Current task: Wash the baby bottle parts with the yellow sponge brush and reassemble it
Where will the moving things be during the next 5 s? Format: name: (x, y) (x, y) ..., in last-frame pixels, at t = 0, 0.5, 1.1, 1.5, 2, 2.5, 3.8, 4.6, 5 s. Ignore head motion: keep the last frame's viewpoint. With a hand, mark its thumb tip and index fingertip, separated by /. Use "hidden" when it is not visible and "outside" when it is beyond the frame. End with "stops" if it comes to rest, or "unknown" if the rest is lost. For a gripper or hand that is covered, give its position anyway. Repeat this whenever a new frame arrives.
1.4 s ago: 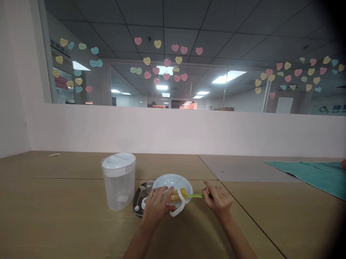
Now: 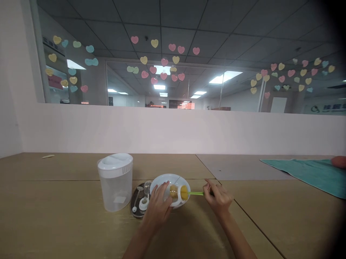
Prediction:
clear baby bottle with white handles: (172, 192) (168, 192) (160, 188) (156, 185) (178, 210) (179, 220) stops
yellow sponge brush with green handle: (194, 194) (196, 193) (201, 190) (199, 192) (197, 194) (195, 196) stops
clear nipple with weighted straw: (139, 191) (139, 191) (139, 191) (139, 191) (139, 191) (139, 191) (140, 191) (164, 188) (165, 200)
left hand: (170, 203)/(171, 202) (162, 201)/(166, 203) (160, 195)/(161, 195) (158, 193)/(160, 192) (177, 217)/(178, 218) (183, 231)/(176, 209) (146, 194)/(143, 201) (160, 196)/(164, 186) (164, 200)/(165, 199)
right hand: (210, 184)/(206, 180) (212, 184)/(208, 180) (208, 190)/(209, 197) (204, 193)/(205, 197) (197, 187)/(193, 185) (189, 206)/(182, 206) (190, 199)/(185, 200) (167, 196)/(166, 197) (178, 177)/(174, 178)

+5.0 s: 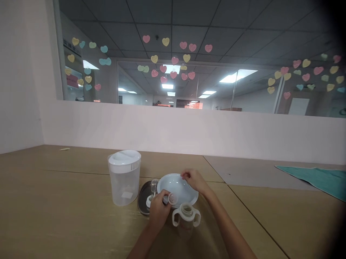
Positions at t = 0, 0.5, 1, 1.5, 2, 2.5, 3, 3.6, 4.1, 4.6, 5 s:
clear nipple with weighted straw: (172, 199) (169, 193) (170, 193) (171, 195) (169, 194) (168, 195) (164, 193) (164, 192) (170, 193) (172, 197) (174, 196)
thin wire straw brush: (183, 180) (176, 171) (175, 176) hidden hidden hidden hidden hidden (173, 188) (191, 167) (181, 182)
left hand: (171, 199)/(171, 198) (170, 195)/(173, 192) (171, 195)/(174, 193) (171, 196)/(173, 199) (169, 197)/(173, 198) (170, 194)/(173, 197) (168, 192)/(171, 193) (169, 194)/(172, 193) (169, 195)/(173, 197) (172, 197)/(174, 202) (172, 198)/(174, 200)
right hand: (186, 177)/(181, 178) (177, 187)/(174, 187) (175, 187)/(172, 188) (171, 176)/(176, 192) (171, 186)/(166, 181) (168, 186)/(166, 186) (166, 184)/(169, 186) (167, 185)/(170, 191) (174, 180)/(178, 190) (203, 158)/(214, 172) (191, 175)/(191, 181)

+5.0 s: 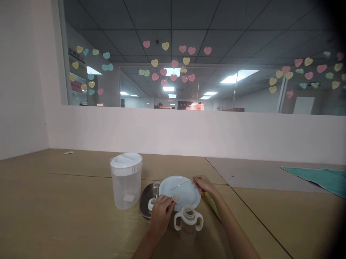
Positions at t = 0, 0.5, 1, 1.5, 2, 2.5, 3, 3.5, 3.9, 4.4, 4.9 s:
clear nipple with weighted straw: (176, 199) (174, 196) (171, 192) (182, 197) (183, 175) (181, 182) (180, 188) (185, 205) (174, 201) (162, 196) (163, 196)
thin wire straw brush: (183, 184) (183, 191) (180, 193) (177, 197) stops
white screw collar ring: (151, 204) (151, 204) (151, 204) (151, 204) (156, 201) (157, 197) (157, 192) (167, 196) (170, 202) (164, 198) (168, 196)
left hand: (174, 201)/(176, 202) (174, 200)/(176, 205) (171, 197)/(172, 199) (154, 191)/(156, 189) (151, 197)/(156, 193) (155, 196)/(155, 196) (153, 189)/(153, 188) (164, 196)/(166, 190) (167, 201)/(169, 198) (156, 192)/(158, 194) (159, 194)/(162, 192)
right hand: (193, 177)/(193, 183) (190, 182)/(186, 178) (169, 195)/(169, 199) (187, 200)/(184, 202) (183, 176)/(183, 180) (181, 184)/(180, 188) (182, 191)/(182, 196) (193, 197)/(183, 197) (168, 214)/(167, 202) (163, 207)/(164, 198) (163, 206)/(169, 194)

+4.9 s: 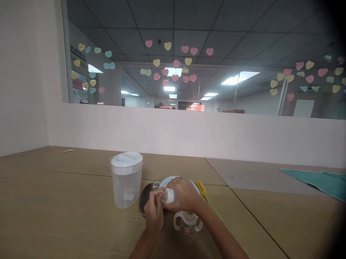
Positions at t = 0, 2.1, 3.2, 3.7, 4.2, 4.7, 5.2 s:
clear nipple with weighted straw: (163, 196) (191, 202) stops
white screw collar ring: (169, 196) (192, 210) stops
left hand: (159, 194)/(162, 192) (190, 223)/(186, 197) (190, 223)/(186, 199) (186, 223)/(185, 197) (187, 229)/(187, 200) (178, 217)/(180, 198) (157, 200)/(157, 192)
right hand: (163, 205)/(169, 194) (194, 210)/(190, 203) (198, 219)/(196, 210) (191, 213)/(193, 200) (187, 210)/(189, 206) (185, 211)/(188, 207) (185, 212)/(187, 207)

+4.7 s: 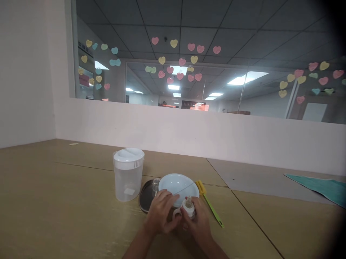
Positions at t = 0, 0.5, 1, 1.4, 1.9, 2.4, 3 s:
clear dome bottle cap: (156, 185) (155, 184) (155, 186) (155, 185) (151, 188) (188, 205) (190, 203)
left hand: (176, 213)/(179, 196) (157, 196)/(157, 188) (154, 195)/(156, 184) (154, 202)/(158, 183) (152, 191)/(151, 182) (184, 222)/(189, 215) (185, 213)/(186, 196)
right hand: (184, 208)/(187, 205) (183, 210)/(185, 205) (184, 209)/(185, 204) (184, 210)/(185, 204) (183, 210)/(185, 202) (193, 220)/(195, 210) (190, 213)/(192, 196)

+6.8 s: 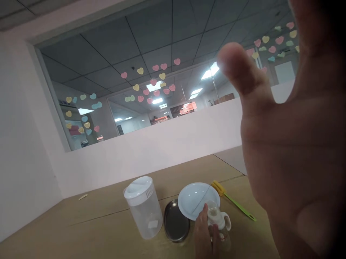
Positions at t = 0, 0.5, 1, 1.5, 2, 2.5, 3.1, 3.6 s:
clear dome bottle cap: hidden hidden (208, 205) (215, 208) (219, 208) (227, 203) (220, 194) (212, 200)

